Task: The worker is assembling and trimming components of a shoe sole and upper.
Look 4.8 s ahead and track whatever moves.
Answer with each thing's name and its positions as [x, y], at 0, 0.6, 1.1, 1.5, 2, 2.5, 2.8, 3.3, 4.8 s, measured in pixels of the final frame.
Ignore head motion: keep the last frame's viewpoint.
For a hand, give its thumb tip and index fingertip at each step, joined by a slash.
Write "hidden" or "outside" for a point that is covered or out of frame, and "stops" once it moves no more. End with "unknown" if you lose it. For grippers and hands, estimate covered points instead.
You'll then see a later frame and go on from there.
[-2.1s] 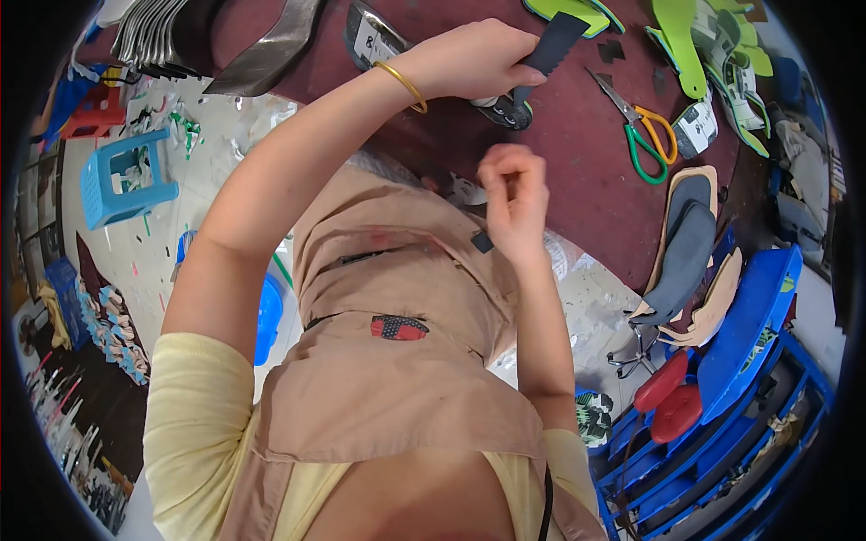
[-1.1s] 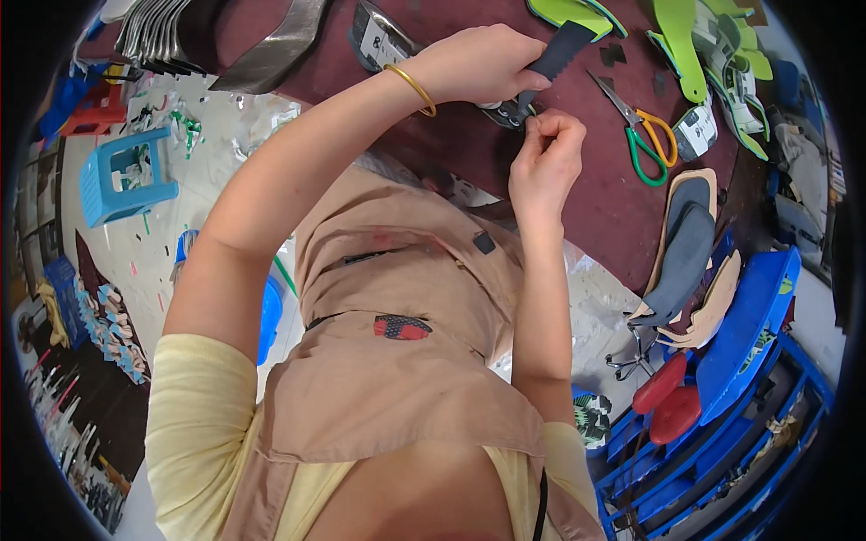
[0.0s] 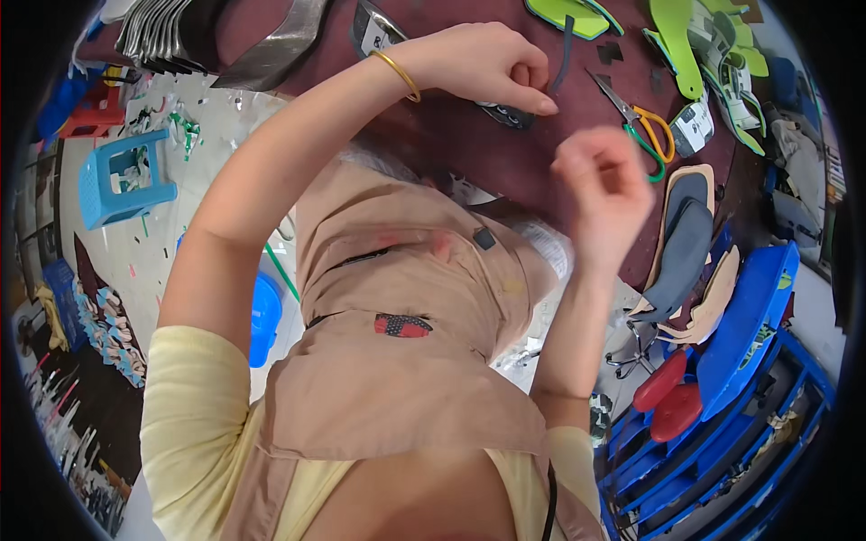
bronze-covered insole: [436, 76] [454, 84] [425, 115] [411, 132] [428, 151] [430, 149] [452, 160] [416, 196] [453, 128]
scissors with green and orange handles: [633, 120] [633, 120] [633, 120] [633, 120] [633, 120] [633, 120] [633, 120] [620, 167] [627, 112]
small gray offcut: hidden hidden hidden hidden hidden hidden hidden [518, 88] [466, 28]
left hand: [541, 101]/[525, 86] [513, 107]/[514, 84] [482, 132]/[473, 102] [461, 154]/[432, 120] [467, 125]/[458, 110] [474, 112]/[468, 101] [508, 102]/[499, 109] [475, 60]/[478, 95] [441, 62]/[472, 59]
right hand: [545, 166]/[554, 154] [525, 129]/[538, 104] [597, 150]/[599, 142] [570, 160]/[575, 155] [504, 145]/[504, 144] [483, 131]/[480, 133] [564, 120]/[568, 112] [587, 190]/[638, 152] [485, 127]/[501, 149]

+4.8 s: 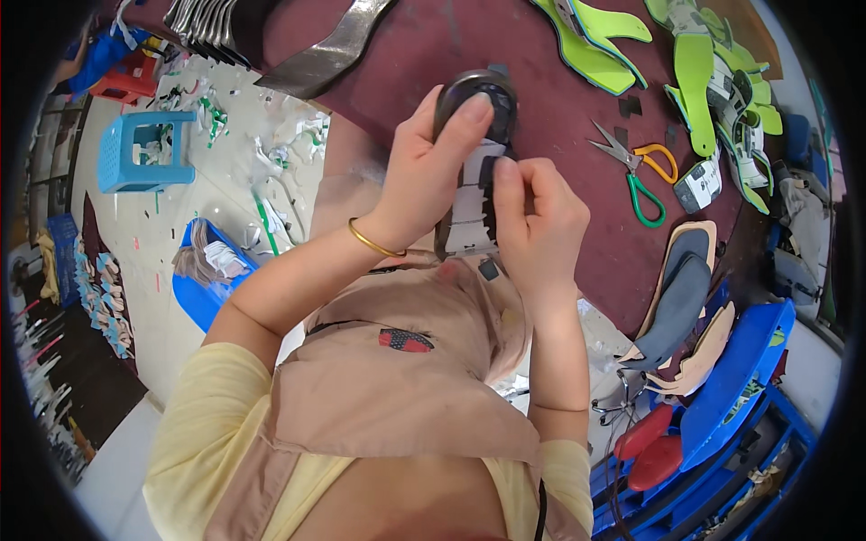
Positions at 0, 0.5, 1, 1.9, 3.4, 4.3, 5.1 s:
bronze-covered insole: [475, 165] [428, 176] [412, 197] [435, 237] [513, 203] [483, 132] [472, 130]
scissors with green and orange handles: [636, 166] [636, 166] [636, 166] [636, 166] [636, 166] [636, 166] [539, 105]
left hand: [473, 103]/[501, 103] [425, 85]/[468, 109] [421, 67]/[472, 96] [514, 172]/[522, 198] [527, 150]/[541, 187] [545, 196]/[547, 132] [442, 96]/[423, 78]
right hand: [504, 168]/[516, 190] [512, 142]/[520, 151] [408, 146]/[458, 166] [531, 132]/[499, 119] [539, 163]/[543, 124] [632, 171]/[653, 161] [582, 116]/[530, 127]

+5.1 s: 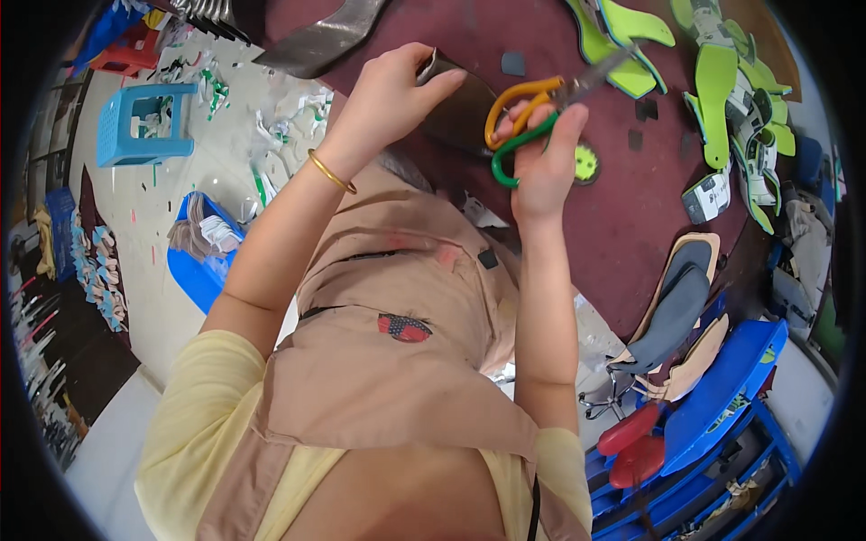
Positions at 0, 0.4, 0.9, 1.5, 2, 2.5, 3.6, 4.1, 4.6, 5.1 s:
bronze-covered insole: [480, 119] [476, 115] [308, 18] [327, 18] stops
scissors with green and orange handles: [555, 101] [569, 114] [664, 186] [641, 188] stops
smartphone in pink case: hidden hidden hidden [709, 315] [709, 315] [709, 315] [709, 315] [722, 313] [372, 458] [380, 475]
gray insole cover piece: [675, 314] [675, 314] [675, 314] [678, 305] [678, 321] [674, 333] [673, 321] [670, 327] [668, 325] [667, 317]
left hand: [452, 83]/[432, 61] [454, 75]/[422, 56] [250, 26]/[214, 23] [627, 230]/[640, 216] [648, 313]/[664, 303] [646, 310]/[662, 303] [644, 307]/[662, 301] [645, 307]/[664, 300] [633, 295]/[662, 296] [634, 299]/[661, 297]
right hand: [599, 118]/[543, 123] [604, 126]/[551, 131] [644, 187]/[655, 198] [673, 282]/[679, 287] [670, 361]/[671, 361] [685, 363]/[688, 366] [697, 326]/[700, 336] [708, 316]/[717, 335] [498, 481]/[558, 455] outside

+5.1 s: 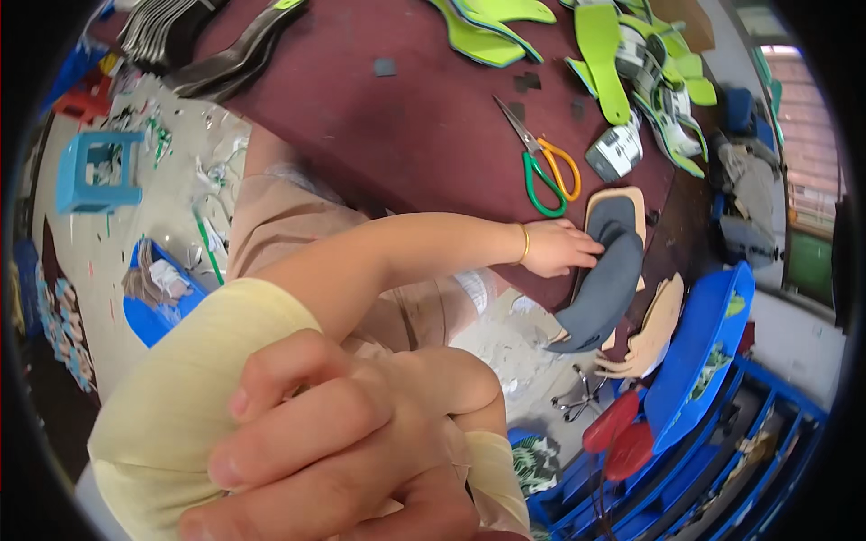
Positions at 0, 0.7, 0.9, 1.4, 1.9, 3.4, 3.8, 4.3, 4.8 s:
smartphone in pink case: [283, 451] [306, 482] stops
gray insole cover piece: [606, 287] [625, 274] [624, 274] [609, 288] [613, 297] [397, 124] [367, 114] stops
lime green insole with white underside: [501, 11] [501, 11] hidden hidden hidden outside outside outside [687, 137]
lime green insole with white underside: hidden hidden hidden hidden hidden hidden outside outside [630, 5]
left hand: [566, 276]/[595, 269] [569, 279]/[596, 273] [569, 289]/[596, 279] [570, 302]/[593, 283] [597, 305]/[624, 293] [418, 101]/[412, 89] [489, 36]/[448, 10] outside [638, 54]/outside
right hand: [290, 522]/[288, 499] [561, 260]/[598, 246] [611, 255]/[631, 264] [615, 344]/[618, 346] [622, 350]/[623, 351] [503, 16]/[521, 14] [520, 4]/[535, 2] outside [733, 142]/[727, 126]

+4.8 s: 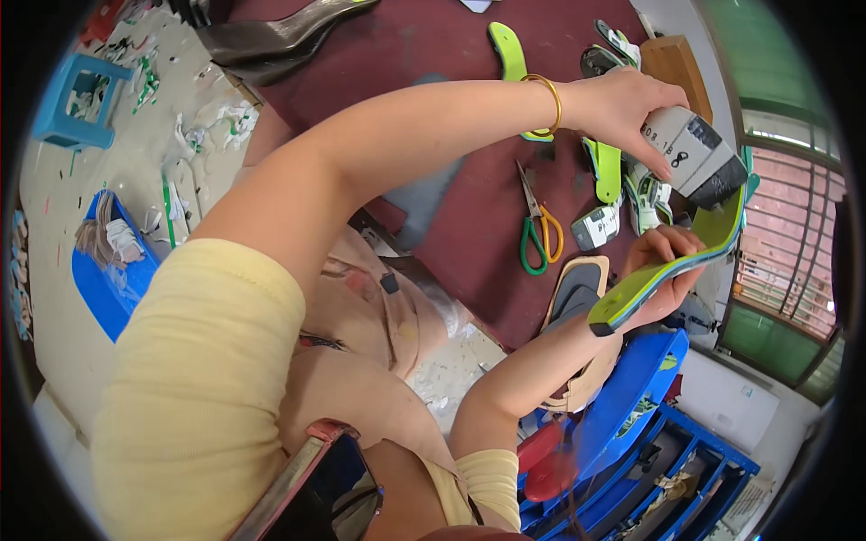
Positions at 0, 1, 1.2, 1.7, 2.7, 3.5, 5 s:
lime green insole with white underside: [677, 260] [610, 265] [611, 281] [591, 269] [603, 281] [601, 249] [579, 252]
lime green insole with white underside: [677, 142] [563, 113] stops
left hand: [662, 179]/[672, 119] [514, 323]/[526, 294] [446, 359]/[449, 347] [506, 284]/[512, 277] [519, 279]/[526, 265] [501, 270]/[506, 264] [540, 276]/[562, 254]
right hand: [707, 263]/[706, 251] [642, 273]/[619, 267] [640, 286]/[624, 282] [617, 258]/[603, 254] [649, 307]/[641, 268] [643, 279]/[624, 248] [601, 274]/[586, 237]

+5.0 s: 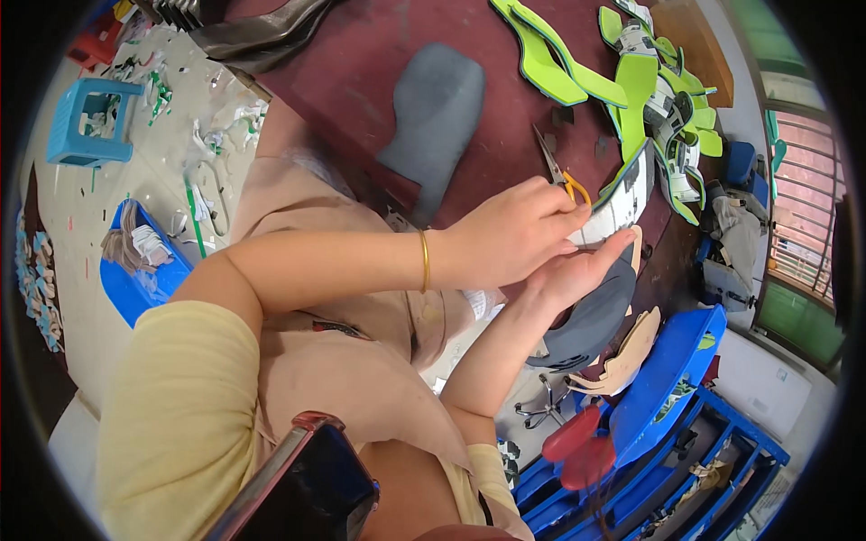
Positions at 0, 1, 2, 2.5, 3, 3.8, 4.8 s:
gray insole cover piece: [432, 126] [432, 126] [432, 126] [449, 150] [458, 147] [423, 152] [442, 151]
lime green insole with white underside: [606, 216] [570, 241] [532, 219] [545, 265] [516, 239] [532, 195] [534, 201]
left hand: [565, 243]/[587, 217] [521, 213]/[524, 208] [528, 106]/[519, 146] [465, 95]/[455, 68] [486, 112]/[477, 87] [421, 117]/[446, 140] [435, 115]/[459, 135]
right hand: [632, 241]/[613, 201] [565, 261]/[565, 257] [528, 259]/[544, 242] [585, 280]/[549, 238] [557, 241]/[519, 214] [544, 197]/[570, 197] [536, 242]/[565, 233]

